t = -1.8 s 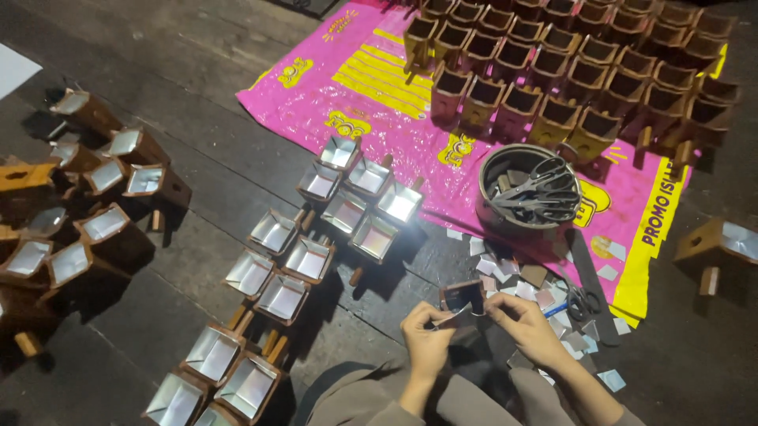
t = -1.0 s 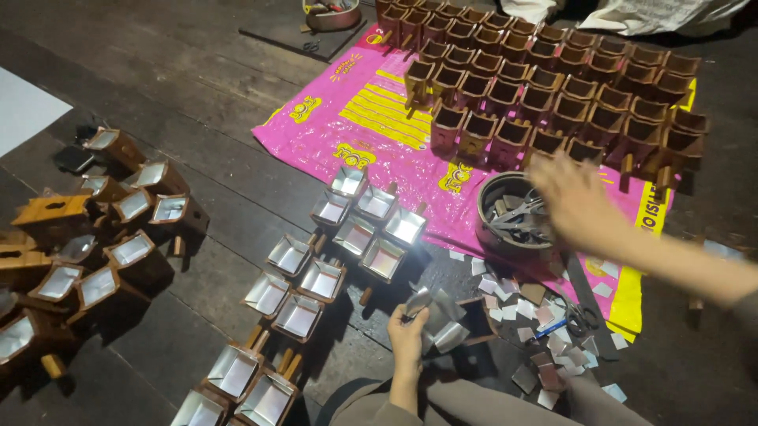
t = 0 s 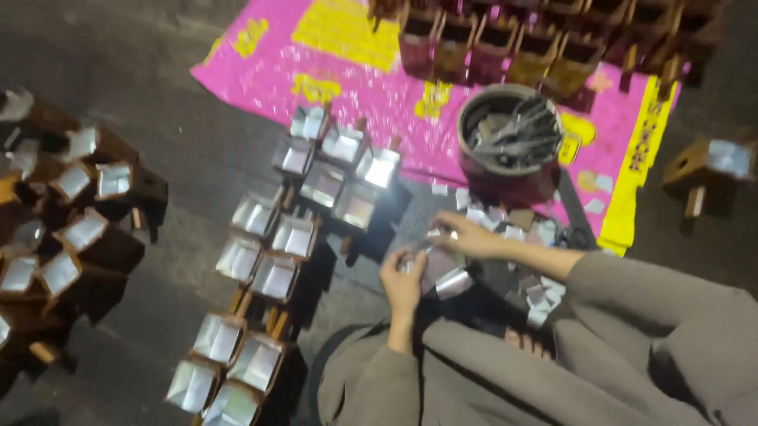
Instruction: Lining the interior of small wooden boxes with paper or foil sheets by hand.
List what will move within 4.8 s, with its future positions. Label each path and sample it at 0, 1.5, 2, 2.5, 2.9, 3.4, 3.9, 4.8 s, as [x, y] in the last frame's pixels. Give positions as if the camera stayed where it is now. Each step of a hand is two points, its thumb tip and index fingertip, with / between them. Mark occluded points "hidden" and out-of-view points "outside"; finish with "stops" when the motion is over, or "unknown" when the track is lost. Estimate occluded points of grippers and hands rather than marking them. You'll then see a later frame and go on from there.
folded silver foil sheet: [442, 267] [447, 270] [447, 283] [444, 278] [445, 280] stops
left hand: [427, 252]/[411, 248] [436, 256]/[420, 249] [437, 269]/[421, 261] [433, 264]/[418, 260] [433, 265]/[419, 260] [436, 270]/[422, 265] [433, 258]/[424, 263] [426, 261]/[420, 264]
right hand: [432, 243]/[430, 230] [446, 254]/[443, 229] [445, 263]/[446, 248] [443, 259]/[447, 244] [449, 257]/[451, 246] [433, 262]/[453, 250] [449, 252]/[452, 247] [443, 264]/[452, 248]

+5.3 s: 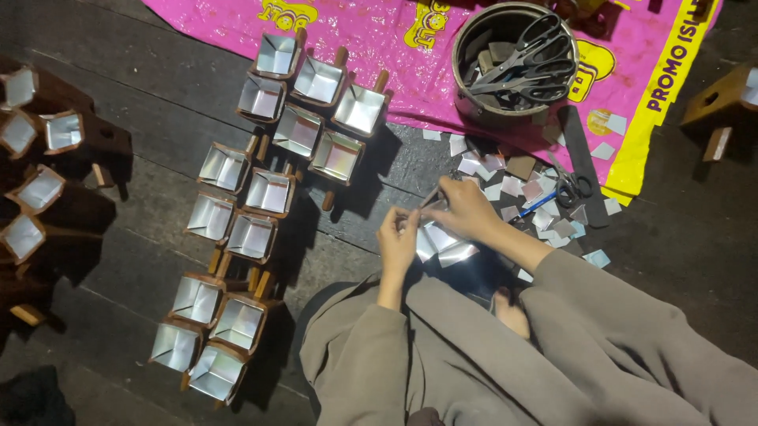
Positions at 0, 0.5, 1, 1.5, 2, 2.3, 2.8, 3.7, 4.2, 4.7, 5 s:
folded silver foil sheet: [442, 239] [440, 233] [444, 231] [438, 212] [438, 220] [443, 232] [439, 229] [549, 232] [501, 286] [452, 262] [446, 262]
left hand: [416, 212]/[412, 216] [412, 215]/[407, 220] [429, 220]/[412, 218] [410, 206]/[414, 205] [412, 207]/[410, 196] [426, 218]/[417, 211] [421, 214]/[410, 212] [522, 203]/[506, 203] [491, 260]/[480, 264] [433, 236]/[428, 242] [430, 237]/[421, 244]
right hand: [427, 214]/[440, 202] [443, 204]/[443, 199] [445, 207]/[446, 190] [451, 193]/[450, 174] [448, 197]/[441, 180] [437, 211]/[434, 193] [433, 209]/[436, 193] [537, 186]/[568, 180] [502, 252]/[516, 253] [454, 234]/[465, 227] [450, 235]/[458, 227]

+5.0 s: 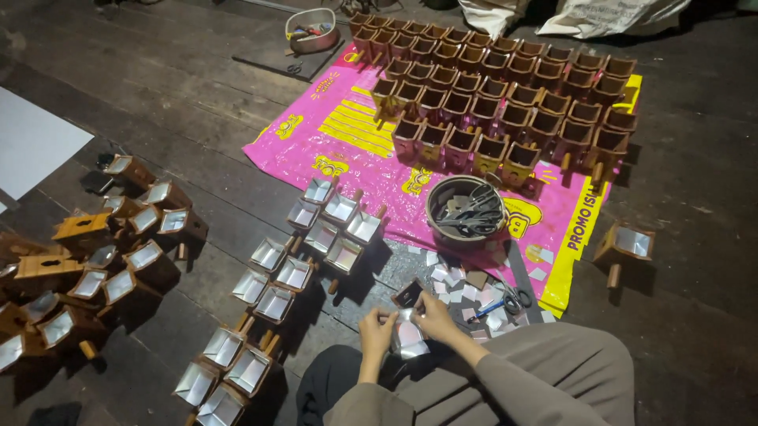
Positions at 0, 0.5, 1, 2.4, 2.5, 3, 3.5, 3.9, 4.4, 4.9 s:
folded silver foil sheet: [407, 335] [409, 335] [412, 335] [416, 336] [414, 339] [414, 319] [426, 314] [421, 318] [427, 326] [426, 325]
left hand: [397, 313]/[390, 319] [396, 313]/[389, 316] [395, 317]/[391, 321] [406, 322]/[396, 320] [405, 321]/[393, 320] [398, 310]/[390, 313] [404, 313]/[403, 312] [413, 315]/[400, 301] [419, 311]/[406, 301] [417, 312]/[411, 307]
right hand: [413, 315]/[419, 310] [405, 321]/[413, 307] [408, 312]/[414, 305] [408, 312]/[414, 305] [406, 311]/[414, 305] [424, 304]/[428, 291] [431, 304]/[434, 292] [425, 305]/[423, 294] [425, 311]/[427, 298] [423, 313]/[431, 301]

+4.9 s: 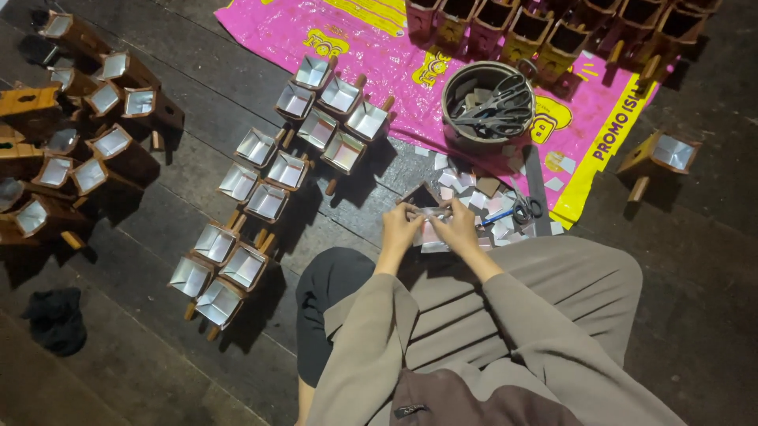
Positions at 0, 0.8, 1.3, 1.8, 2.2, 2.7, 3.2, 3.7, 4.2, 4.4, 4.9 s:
folded silver foil sheet: [432, 231] [432, 232] [433, 226] [432, 226] [429, 224] [432, 224] [431, 223] [430, 220] [434, 239] [431, 233] [442, 270]
left hand: [423, 217]/[417, 211] [422, 218]/[416, 211] [421, 207]/[416, 207] [422, 205]/[415, 206] [421, 207]/[415, 207] [416, 212]/[414, 207] [421, 205]/[414, 207] [420, 204]/[411, 206] [414, 239]/[414, 233] [411, 236]/[414, 235] [427, 267]/[404, 241]
right hand: [431, 218]/[440, 206] [434, 210]/[445, 208] [442, 205]/[446, 201] [444, 213]/[446, 203] [429, 213]/[443, 199] [442, 208]/[445, 201] [443, 203]/[443, 198] [439, 211]/[441, 197] [456, 224]/[456, 216] [456, 233]/[465, 214] [451, 243]/[447, 236]

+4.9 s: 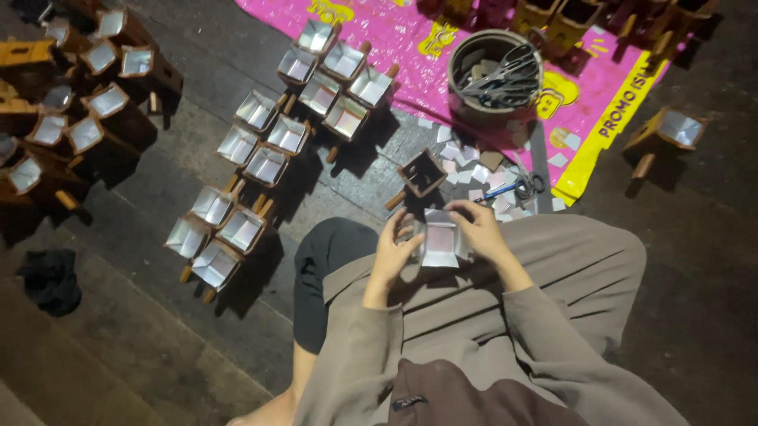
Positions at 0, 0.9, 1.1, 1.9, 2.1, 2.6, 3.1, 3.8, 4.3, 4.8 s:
folded silver foil sheet: [441, 239] [393, 251] [387, 236] [425, 199] [426, 198] [417, 197] [348, 173] [440, 177] [495, 150] [446, 177]
left hand: [425, 235]/[403, 210] [379, 236]/[370, 224] [370, 221]/[361, 209] [417, 187]/[408, 178] [420, 187]/[411, 179] [409, 206]/[395, 166] [383, 300]/[385, 297] [547, 326]/[536, 330] [382, 209]/[379, 180] [424, 211]/[429, 193]
right hand: [451, 212]/[447, 205] [440, 235]/[442, 201] [503, 247]/[493, 195] [429, 188]/[433, 168] [431, 187]/[435, 172] [430, 185]/[435, 169] [368, 160]/[369, 162] [466, 152]/[472, 150] [526, 114]/[529, 105] [456, 145]/[452, 138]

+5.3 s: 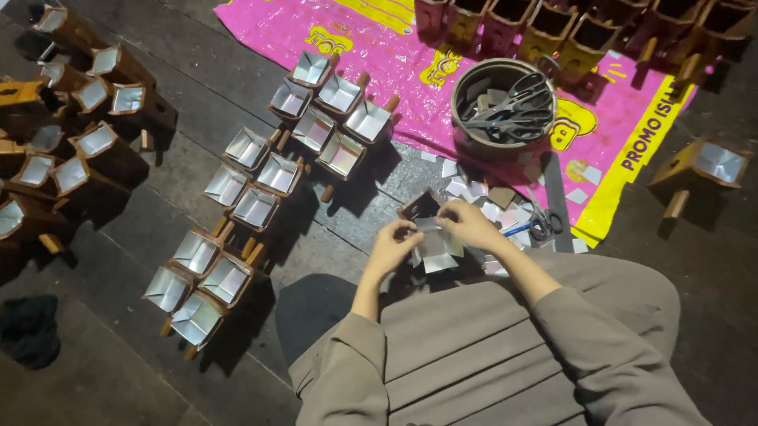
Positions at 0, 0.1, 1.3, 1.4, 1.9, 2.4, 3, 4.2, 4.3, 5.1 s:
folded silver foil sheet: [434, 245] [436, 249] [428, 242] [429, 241] [429, 244] [427, 241] [430, 242] [423, 212] [426, 214] [427, 248]
left hand: [424, 238]/[417, 229] [424, 235]/[416, 228] [416, 229]/[408, 222] [417, 229]/[408, 221] [419, 230]/[411, 223] [411, 219]/[407, 221] [415, 220]/[410, 220] [401, 213]/[403, 218] [406, 218]/[404, 217] [417, 230]/[408, 226]
right hand: [437, 221]/[436, 216] [436, 221]/[434, 213] [442, 223]/[443, 216] [442, 221]/[442, 216] [423, 222]/[444, 217] [437, 224]/[442, 218] [419, 228]/[441, 215] [445, 209]/[448, 203] [450, 203]/[447, 198] [426, 226]/[436, 223]

